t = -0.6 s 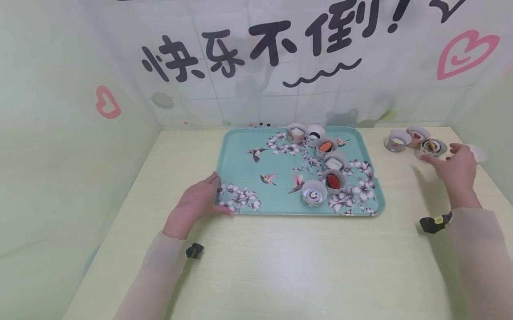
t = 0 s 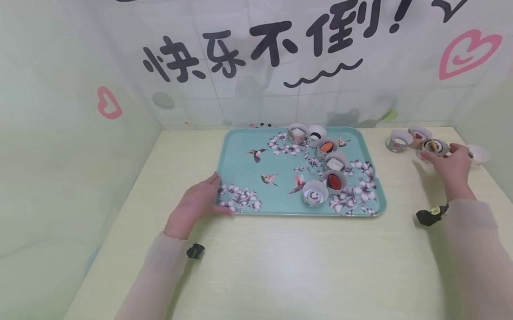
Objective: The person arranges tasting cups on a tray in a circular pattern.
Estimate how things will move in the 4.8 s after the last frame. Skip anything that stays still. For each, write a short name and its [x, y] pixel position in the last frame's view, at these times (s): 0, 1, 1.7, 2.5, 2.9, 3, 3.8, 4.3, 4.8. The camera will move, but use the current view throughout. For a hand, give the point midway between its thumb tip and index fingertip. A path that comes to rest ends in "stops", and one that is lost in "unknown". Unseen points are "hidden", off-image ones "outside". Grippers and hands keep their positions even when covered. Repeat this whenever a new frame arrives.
tasting cup with maki roll: [433, 149] [433, 151] [435, 152] [434, 154] [428, 152] [425, 152] [390, 151] [353, 151] [318, 158]
right hand: [431, 146] [430, 147] [434, 148] [431, 150] [423, 149] [420, 148] [381, 147] [344, 148] [309, 156]

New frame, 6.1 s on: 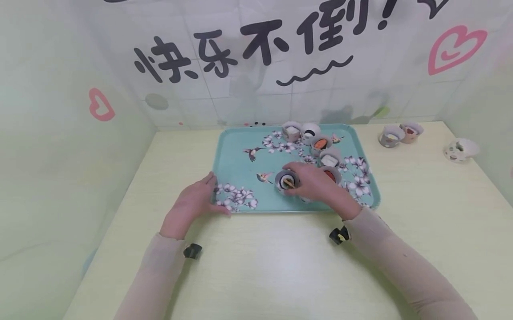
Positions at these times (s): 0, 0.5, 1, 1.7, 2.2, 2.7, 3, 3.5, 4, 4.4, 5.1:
right hand: [276, 180] [277, 185] [284, 180] [319, 161] [354, 148] [381, 142] [388, 139] [392, 138] [387, 136] stops

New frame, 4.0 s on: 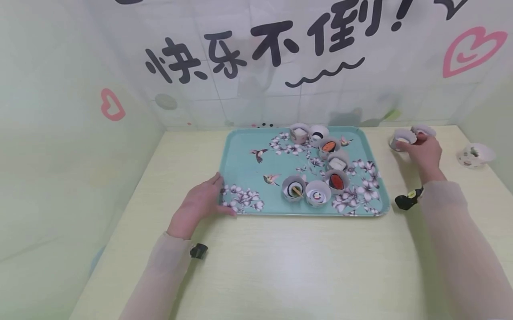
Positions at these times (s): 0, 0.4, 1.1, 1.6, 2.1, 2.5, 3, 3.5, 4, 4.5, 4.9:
tasting cup with yellow-topped sushi: [402, 140] [400, 140] [398, 141] [387, 140] [369, 140] [351, 141] [329, 147] [308, 154] [290, 162] [281, 171] [277, 175]
right hand: [398, 139] [397, 139] [396, 138] [382, 136] [363, 136] [345, 138] [323, 145] [303, 152] [284, 160] [275, 168] [273, 171]

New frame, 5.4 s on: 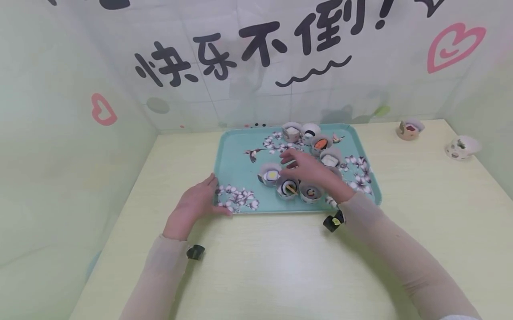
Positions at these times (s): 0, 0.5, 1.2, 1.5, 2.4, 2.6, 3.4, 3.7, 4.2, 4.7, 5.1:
right hand: [273, 164] [284, 162] [306, 155] [319, 149] [356, 129] [365, 127] [396, 119] [405, 116] [409, 120] [406, 126] [401, 127]

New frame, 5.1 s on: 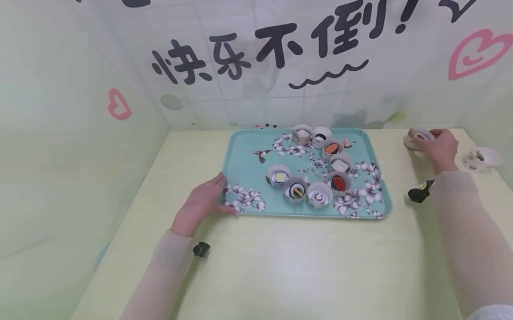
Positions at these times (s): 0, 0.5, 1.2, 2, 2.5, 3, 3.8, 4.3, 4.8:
pinkish tasting cup with red-topped sushi: [419, 139] [411, 138] [381, 135] [323, 139] [296, 147] [288, 155] [283, 161] stops
right hand: [416, 134] [404, 134] [372, 129] [315, 134] [289, 144] [280, 153] [291, 148] [328, 135] [386, 132]

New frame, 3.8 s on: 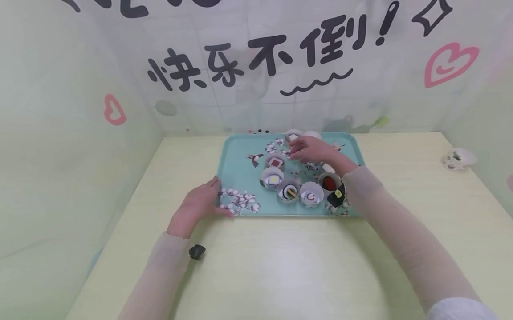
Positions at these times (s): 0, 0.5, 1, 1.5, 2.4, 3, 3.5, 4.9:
white tasting cup with green-topped sushi: [459, 160] [459, 160] [459, 160] [459, 160] [459, 160] [453, 157] [428, 145] hidden
right hand: [284, 151] [318, 138] [370, 135] [424, 130] [454, 153] [451, 154] [422, 143] unknown

